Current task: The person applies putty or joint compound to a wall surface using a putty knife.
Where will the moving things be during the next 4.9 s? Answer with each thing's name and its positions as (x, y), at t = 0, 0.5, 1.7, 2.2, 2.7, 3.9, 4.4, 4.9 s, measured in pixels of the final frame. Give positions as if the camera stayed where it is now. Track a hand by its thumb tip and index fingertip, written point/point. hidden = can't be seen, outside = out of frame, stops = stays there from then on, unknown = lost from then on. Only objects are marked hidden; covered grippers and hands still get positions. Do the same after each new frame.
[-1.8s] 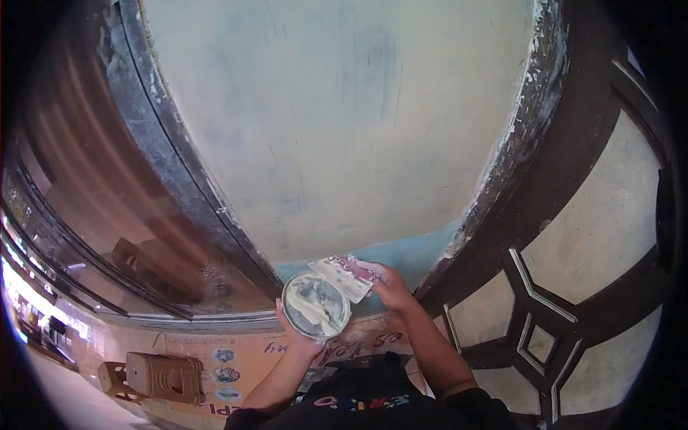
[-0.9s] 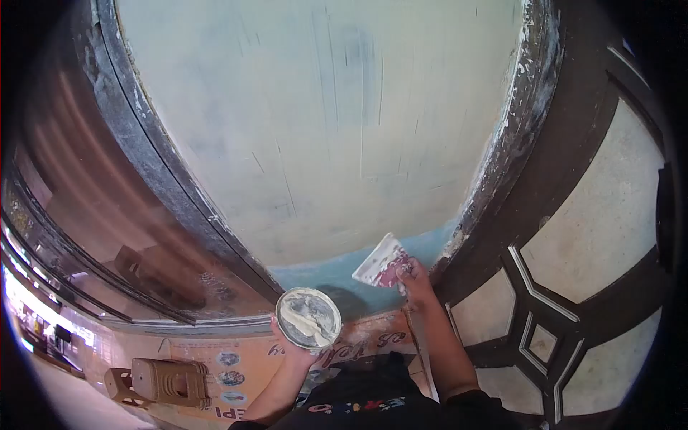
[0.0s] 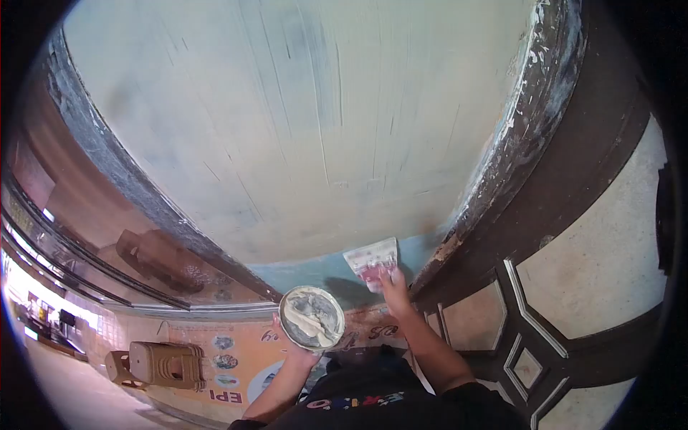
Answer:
round putty container: (312, 318) (326, 311) (368, 297) (341, 300) (282, 314) (244, 335) (253, 332) (262, 329)
red putty knife: (374, 263) (384, 258) (430, 217) (387, 218) (334, 236) (285, 253) (306, 244) (330, 260)
left hand: (272, 315)/(303, 298) (288, 308)/(321, 291) (331, 292)/(359, 276) (302, 294)/(333, 278) (245, 315)/(273, 294) (210, 334)/(238, 316) unknown
right hand: (383, 265)/(377, 263) (394, 265)/(392, 259) (440, 225)/(435, 231) (401, 229)/(394, 232) (348, 247)/(348, 252) (294, 267)/(297, 273) (315, 256)/(313, 265) (340, 272)/(340, 281)

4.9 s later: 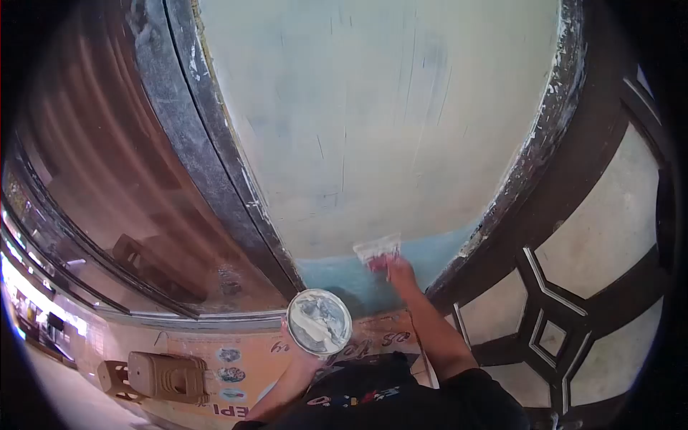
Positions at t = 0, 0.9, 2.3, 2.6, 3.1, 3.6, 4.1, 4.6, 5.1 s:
round putty container: (319, 321) (364, 320) (404, 304) (407, 279) (396, 267) (413, 278) (406, 282) (364, 287) (326, 299)
red putty knife: (378, 253) (382, 248) (424, 274) (450, 233) (429, 256) (428, 254) (425, 246) (371, 247) (321, 263)
left hand: (279, 320)/(311, 301) (326, 321)/(354, 303) (372, 308)/(392, 286) (376, 288)/(388, 262) (387, 296)/(379, 254) (400, 314)/(403, 250) (359, 282)/(390, 251) (307, 283)/(350, 253) (270, 297)/(309, 265)
right hand: (389, 263)/(387, 272) (394, 260)/(394, 262) (438, 278)/(437, 272) (460, 227)/(458, 219) (441, 237)/(431, 229) (443, 232)/(434, 226) (434, 234)/(425, 221) (381, 238)/(370, 225) (329, 247)/(317, 233)

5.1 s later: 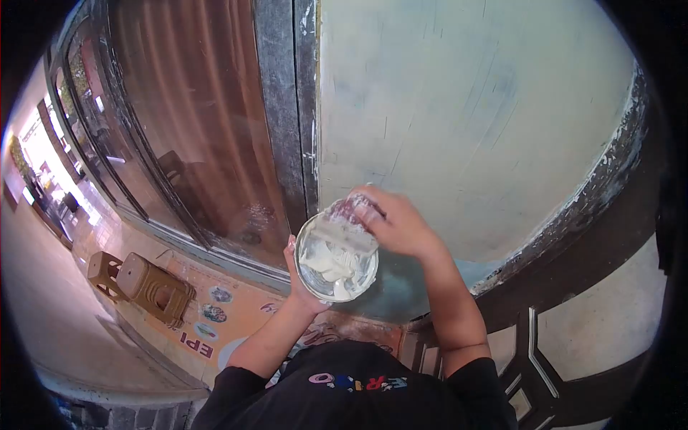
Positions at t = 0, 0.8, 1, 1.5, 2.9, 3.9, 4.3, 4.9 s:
round putty container: (337, 260) (304, 253) (306, 256) (314, 261) (352, 242) (363, 215) (357, 202) (344, 184)
red putty knife: (346, 224) (331, 246) (327, 253) (336, 234) (395, 207) (407, 180) (400, 159) (419, 113)
left hand: (289, 237)/(335, 225) (273, 254)/(301, 228) (283, 268)/(304, 236) (267, 261)/(307, 235) (299, 232)/(343, 212) (303, 207)/(353, 184) (297, 192)/(351, 169) (278, 176)/(337, 151)
right hand: (360, 212)/(354, 198) (346, 235)/(349, 223) (342, 243)/(342, 239) (355, 234)/(355, 211) (412, 221)/(424, 198) (425, 195)/(437, 181) (421, 172)/(429, 165) (440, 131)/(438, 108)

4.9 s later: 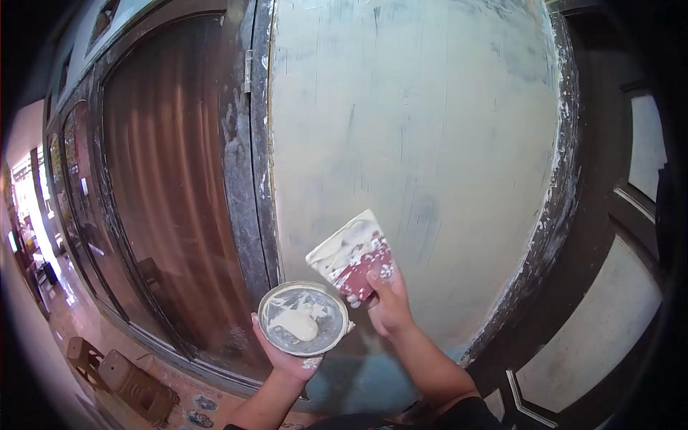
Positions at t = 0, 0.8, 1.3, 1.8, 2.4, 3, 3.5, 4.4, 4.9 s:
round putty container: (303, 318) (246, 326) (235, 316) (232, 320) (239, 327) (246, 331) (252, 331) (296, 334) (312, 336)
red putty knife: (354, 258) (313, 67) outside outside outside outside outside outside outside
left hand: (253, 315)/(295, 293) (205, 324)/(237, 303) (197, 317)/(226, 299) (193, 321)/(224, 301) (201, 326)/(232, 308) (208, 328)/(240, 312) (214, 330)/(245, 313) (254, 334)/(286, 315) (267, 335)/(301, 316)
right hand: (370, 271)/(370, 249) outside outside outside outside outside outside outside outside

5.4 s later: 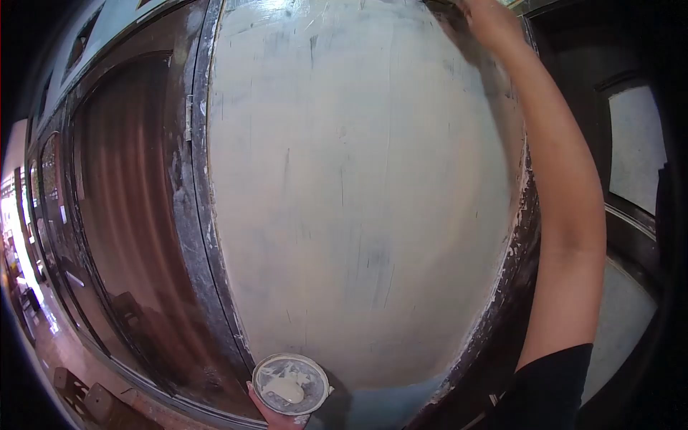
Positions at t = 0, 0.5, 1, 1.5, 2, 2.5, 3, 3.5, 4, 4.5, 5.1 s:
round putty container: (290, 385) (312, 388) (326, 393) (334, 397) (331, 398) (332, 400) (336, 400) (332, 398) (327, 400) (321, 407) (311, 394)
red putty knife: (449, 3) (464, 15) (510, 32) (501, 33) (408, 295) (396, 334) (391, 341) (373, 358) (387, 357) (357, 388) (350, 378)
left hand: (245, 384)/(279, 366) (267, 390)/(300, 369) (283, 396)/(314, 374) (290, 399)/(322, 378) (282, 406)/(314, 379) (281, 414)/(311, 384) (285, 414)/(315, 382) (287, 413)/(311, 382) (283, 421)/(304, 388) (295, 425)/(310, 383) (269, 404)/(298, 377)
right hand: (461, 12)/(458, 9) (482, 23)/(481, 22) (515, 35)/(511, 33) (506, 30)/(500, 21) (431, 296)/(431, 278) (413, 338)/(413, 324) (407, 345)/(407, 331) (386, 371)/(392, 356) (400, 359)/(394, 347) (366, 380)/(359, 368) (359, 380)/(356, 370)

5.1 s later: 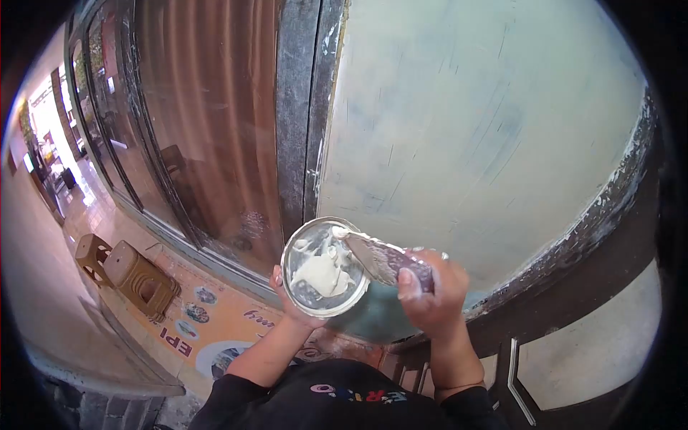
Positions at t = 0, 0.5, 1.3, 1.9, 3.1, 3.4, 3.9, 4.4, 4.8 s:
round putty container: (325, 268) (311, 268) (288, 263) (267, 250) (312, 258) (317, 268) (323, 279) (321, 282) (332, 283)
red putty knife: (385, 261) (327, 254) (293, 250) (288, 229) (375, 226) (487, 184) (512, 114) (518, 109) (379, 250)
left hand: (267, 267)/(317, 239) (261, 260)/(304, 243) (247, 250)/(286, 239) (225, 237)/(265, 226) (264, 241)/(310, 230) (271, 249)/(317, 240) (280, 259)/(325, 251) (279, 264)/(321, 255) (286, 263)/(330, 255)
right hand: (396, 270)/(398, 252) (335, 262)/(334, 238) (305, 252)/(310, 232) (298, 236)/(308, 219) (387, 231)/(396, 220) (497, 201)/(509, 189) (521, 140)/(530, 121) (524, 135)/(537, 115) (401, 258)/(405, 229)

